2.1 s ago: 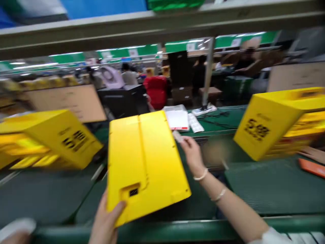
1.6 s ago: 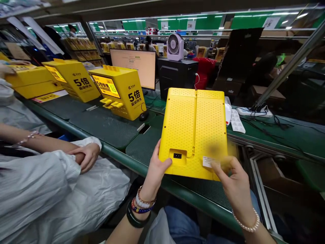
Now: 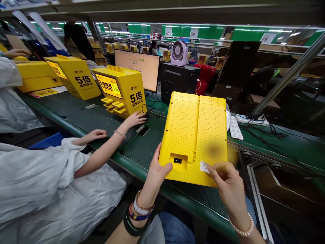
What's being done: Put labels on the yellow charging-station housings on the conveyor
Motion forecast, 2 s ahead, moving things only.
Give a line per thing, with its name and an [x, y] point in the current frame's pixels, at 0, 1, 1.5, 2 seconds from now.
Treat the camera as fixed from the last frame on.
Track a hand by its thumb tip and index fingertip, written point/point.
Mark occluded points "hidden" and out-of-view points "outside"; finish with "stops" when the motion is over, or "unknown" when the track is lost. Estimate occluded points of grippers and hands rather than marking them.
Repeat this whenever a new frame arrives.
yellow charging-station housing: [196, 139] [194, 140] [232, 163] [228, 139]
small white label: [205, 167] [206, 169] [262, 212] [250, 179]
green conveyor pallet: [147, 150] [187, 184] [226, 185] [226, 185]
left hand: [175, 161]/[162, 143] [176, 163]/[160, 145] [214, 195]/[191, 171] [208, 167]/[192, 149]
right hand: [209, 167]/[212, 171] [219, 174]/[217, 178] unknown

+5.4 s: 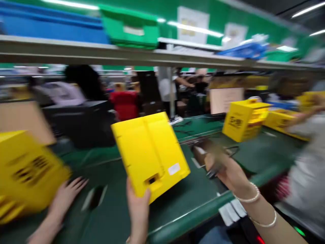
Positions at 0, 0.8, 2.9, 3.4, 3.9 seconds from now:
yellow charging-station housing: [151, 155] [160, 152] [174, 147] stops
black power cord: [223, 157] [172, 208] hidden hidden hidden
white label sheet with red edge: hidden hidden [136, 136] [135, 136] [158, 130]
red strip label: hidden hidden [138, 146] [133, 147] [176, 141]
left hand: [150, 174]/[143, 170] [147, 191]/[128, 181] [137, 146]/[135, 141] [130, 133]/[129, 134] [145, 174]/[154, 170]
right hand: [216, 156]/[215, 169] [153, 191]/[151, 190] unknown

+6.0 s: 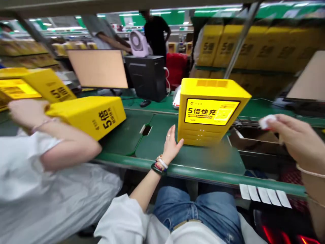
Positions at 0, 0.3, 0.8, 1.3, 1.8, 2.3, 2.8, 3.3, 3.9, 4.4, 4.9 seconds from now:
yellow charging-station housing: [209, 112] [212, 108] [210, 99] [201, 93] [196, 93] [195, 93] [194, 93] [195, 93] [196, 92] [198, 90] [203, 85]
red strip label: hidden [238, 128] [224, 102] [198, 105] [192, 101] [192, 101] [193, 101] [193, 101] [194, 101] [201, 101] [204, 98]
left hand: [181, 141]/[174, 128] [184, 127]/[179, 117] [185, 115]/[181, 106] [186, 108]/[181, 99] [187, 106]/[181, 97] [187, 106]/[181, 96] [187, 106]/[183, 99] [187, 106]/[188, 100] [187, 105]/[188, 100] [186, 104]/[188, 99] [186, 103]/[188, 99]
right hand: [266, 119]/[261, 124] [243, 134]/[232, 133] [232, 103]/[229, 104] [201, 104]/[205, 108] [195, 100]/[199, 104] [195, 100]/[198, 103] [196, 100]/[198, 103] [196, 101]/[198, 103] [197, 101]/[198, 103] [210, 103]/[210, 99] [220, 99]/[224, 96]

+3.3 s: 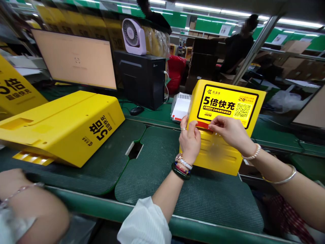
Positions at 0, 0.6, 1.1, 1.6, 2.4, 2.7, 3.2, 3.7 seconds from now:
yellow charging-station housing: [222, 127] [222, 128] [221, 127] [213, 125] [211, 123] stops
red strip label: [205, 126] [206, 126] [216, 128] [220, 125] stops
right hand: [209, 126]/[211, 129] [209, 125]/[210, 128] [228, 132]/[228, 126] [245, 130]/[247, 125] [243, 128]/[245, 122] stops

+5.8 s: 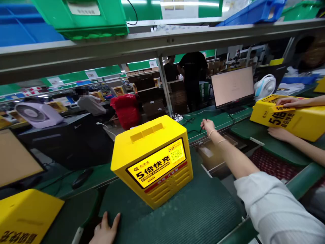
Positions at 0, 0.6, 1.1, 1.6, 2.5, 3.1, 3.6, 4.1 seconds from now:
yellow charging-station housing: [155, 161] [219, 133] [215, 149] stops
yellow charging-station housing: [28, 218] [28, 218] [28, 218] [28, 218] [116, 207] [121, 213] stops
small white label: hidden hidden hidden [167, 162] [160, 208] outside outside outside
black power cord: [202, 129] [185, 136] stops
green conveyor pallet: [170, 213] [222, 188] [235, 184] stops
left hand: [110, 236]/[121, 216] [181, 195]/[174, 183] outside/[171, 229] outside outside outside stops

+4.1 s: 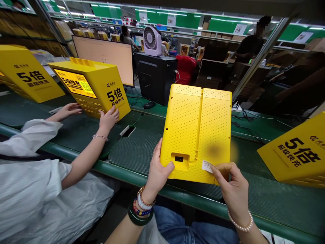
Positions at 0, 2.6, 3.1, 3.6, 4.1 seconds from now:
yellow charging-station housing: [198, 134] hidden hidden [199, 147] [189, 147]
small white label: [207, 167] hidden hidden [212, 175] [211, 175]
black power cord: [249, 127] [294, 105] [292, 129] outside [190, 227]
right hand: [213, 170]/[215, 171] [300, 101]/[295, 106] unknown

